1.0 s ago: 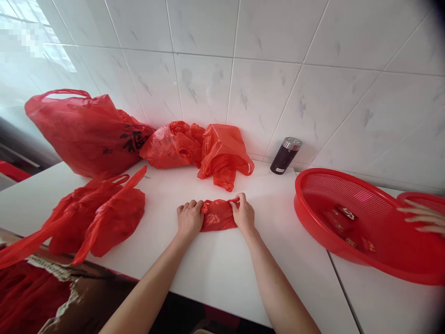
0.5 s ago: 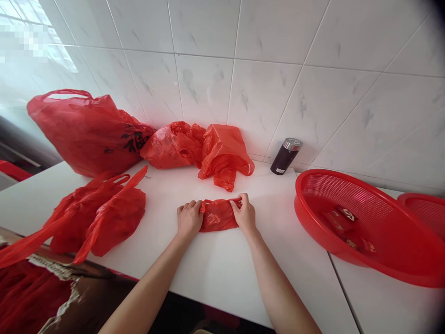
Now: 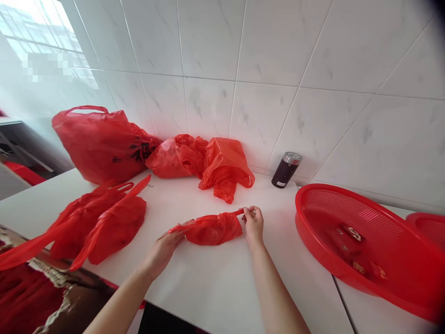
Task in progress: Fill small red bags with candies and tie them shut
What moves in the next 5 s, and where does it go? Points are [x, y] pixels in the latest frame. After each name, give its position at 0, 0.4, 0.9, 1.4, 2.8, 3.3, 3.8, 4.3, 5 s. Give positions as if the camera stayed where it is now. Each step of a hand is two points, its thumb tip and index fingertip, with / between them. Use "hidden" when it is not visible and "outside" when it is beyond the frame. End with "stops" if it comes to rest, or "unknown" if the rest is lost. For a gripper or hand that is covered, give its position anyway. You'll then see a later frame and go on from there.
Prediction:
small red plastic bag: [213, 229] [214, 232] [169, 236] [114, 235] [120, 224] stops
small red plastic bag: [225, 180] [225, 180] [225, 180] [225, 180] [233, 245] [225, 246] [237, 241] [251, 254] [227, 255]
left hand: [182, 227]/[192, 226] [187, 216]/[190, 203] [163, 221]/[163, 216] [159, 239]/[158, 232] [214, 231]/[211, 243] [216, 232]/[213, 240] [216, 240]/[210, 224] [203, 229]/[205, 225] [198, 238]/[200, 233]
right hand: [245, 207]/[249, 211] [244, 207]/[247, 210] [247, 206]/[248, 207] [224, 216]/[222, 208] [259, 235]/[260, 230] [229, 261]/[230, 237] [267, 242]/[263, 237] [303, 252]/[300, 248] [284, 297]/[260, 262]

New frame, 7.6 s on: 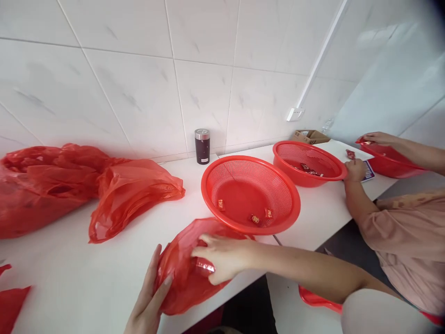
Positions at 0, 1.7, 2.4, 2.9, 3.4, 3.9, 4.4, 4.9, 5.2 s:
small red plastic bag: [191, 264] [197, 271] [183, 275] [172, 279] [182, 276] [182, 275] [158, 233] [138, 271] [127, 271]
red plastic colander basket: [250, 194] [250, 194] [250, 194] [250, 194] [245, 195] [250, 180] stops
handful of red snack packets: [204, 263] [195, 252] [195, 252] [195, 252] [195, 252] [195, 252] [173, 232] hidden hidden
small red and gold candies: [261, 216] [229, 191] [226, 195] [187, 271] [182, 275] [182, 275] hidden hidden hidden
left hand: [170, 267]/[161, 246] [155, 278]/[144, 251] unknown
right hand: [212, 282]/[190, 261] [230, 198]/[228, 195] [218, 192]/[218, 188] [193, 259]/[183, 236] [245, 250]/[223, 232] [234, 248]/[226, 234] [219, 164]/[219, 152] [109, 184]/[100, 174] [140, 205]/[137, 191]

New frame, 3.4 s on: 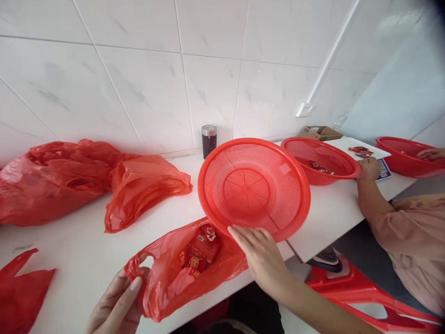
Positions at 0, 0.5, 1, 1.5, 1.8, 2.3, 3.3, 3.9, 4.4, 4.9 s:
small red plastic bag: [191, 266] [191, 264] [172, 223] [154, 257] [143, 257] [156, 229] [156, 236] [180, 257] [184, 242] [189, 237]
red plastic colander basket: [253, 190] [258, 176] stops
handful of red snack packets: [205, 243] [205, 243] [186, 222] hidden hidden hidden hidden hidden hidden hidden
left hand: [142, 281]/[142, 268] [129, 290]/[130, 279] [61, 198]/[80, 195] [178, 204]/[183, 188] [151, 189]/[147, 221] [121, 185]/[116, 209] [145, 189]/[163, 204] [152, 221]/[170, 210] [150, 228]/[164, 227] [166, 232]/[176, 228]
right hand: [252, 245]/[230, 226] [241, 243]/[233, 228] [230, 157]/[230, 145] [127, 174]/[119, 164] [154, 196]/[150, 183] [185, 225]/[176, 216] [176, 190]/[181, 197] [169, 211]/[161, 210] [197, 188]/[195, 187] [200, 215]/[205, 198]

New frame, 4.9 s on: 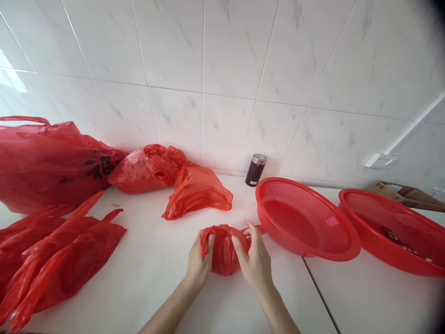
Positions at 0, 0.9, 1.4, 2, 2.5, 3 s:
small red plastic bag: [225, 250] [228, 257] [225, 258] [219, 260] [209, 263] [218, 290]
left hand: [209, 235]/[215, 236] [209, 243]/[213, 248] [215, 244]/[210, 240] [201, 237]/[204, 246] [180, 241]/[182, 236] [224, 268]/[222, 258]
right hand: [241, 234]/[247, 219] [239, 239]/[238, 231] [237, 241]/[233, 236] [234, 239]/[241, 231] [224, 245]/[232, 241] [235, 251]/[244, 254]

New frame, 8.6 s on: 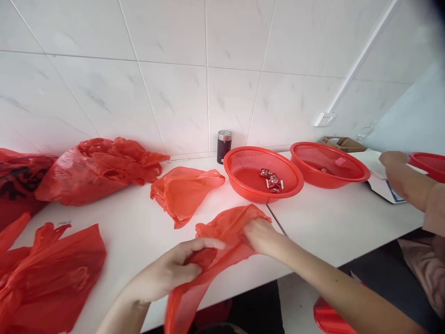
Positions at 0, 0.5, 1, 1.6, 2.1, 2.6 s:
small red plastic bag: [219, 246] [228, 236] [224, 244] [230, 252] hidden hidden
handful of red and white wrapped candies: [272, 180] [272, 180] [272, 180] [272, 180] [274, 197] [271, 192]
left hand: [197, 265]/[215, 243] [218, 240]/[222, 232] [185, 255]/[205, 239] [195, 243]/[199, 229] unknown
right hand: [243, 237]/[235, 234] [240, 260]/[224, 239] [254, 239]/[240, 219] [261, 198]/[256, 177] [273, 212]/[264, 192] [270, 202]/[264, 188]

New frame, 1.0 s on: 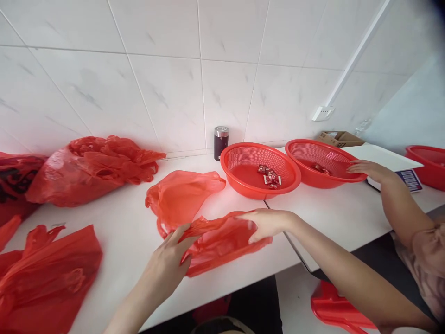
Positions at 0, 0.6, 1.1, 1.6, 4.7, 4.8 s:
small red plastic bag: [221, 241] [227, 249] hidden hidden hidden [206, 263]
handful of red and white wrapped candies: [269, 175] [269, 175] [271, 193] [268, 188] [226, 247] [226, 247]
left hand: [182, 254]/[202, 237] [191, 241]/[195, 227] unknown
right hand: [250, 235]/[237, 216] [258, 194]/[253, 173] [270, 208]/[261, 188] [267, 198]/[261, 184] [249, 230]/[245, 218] [250, 245]/[247, 238]

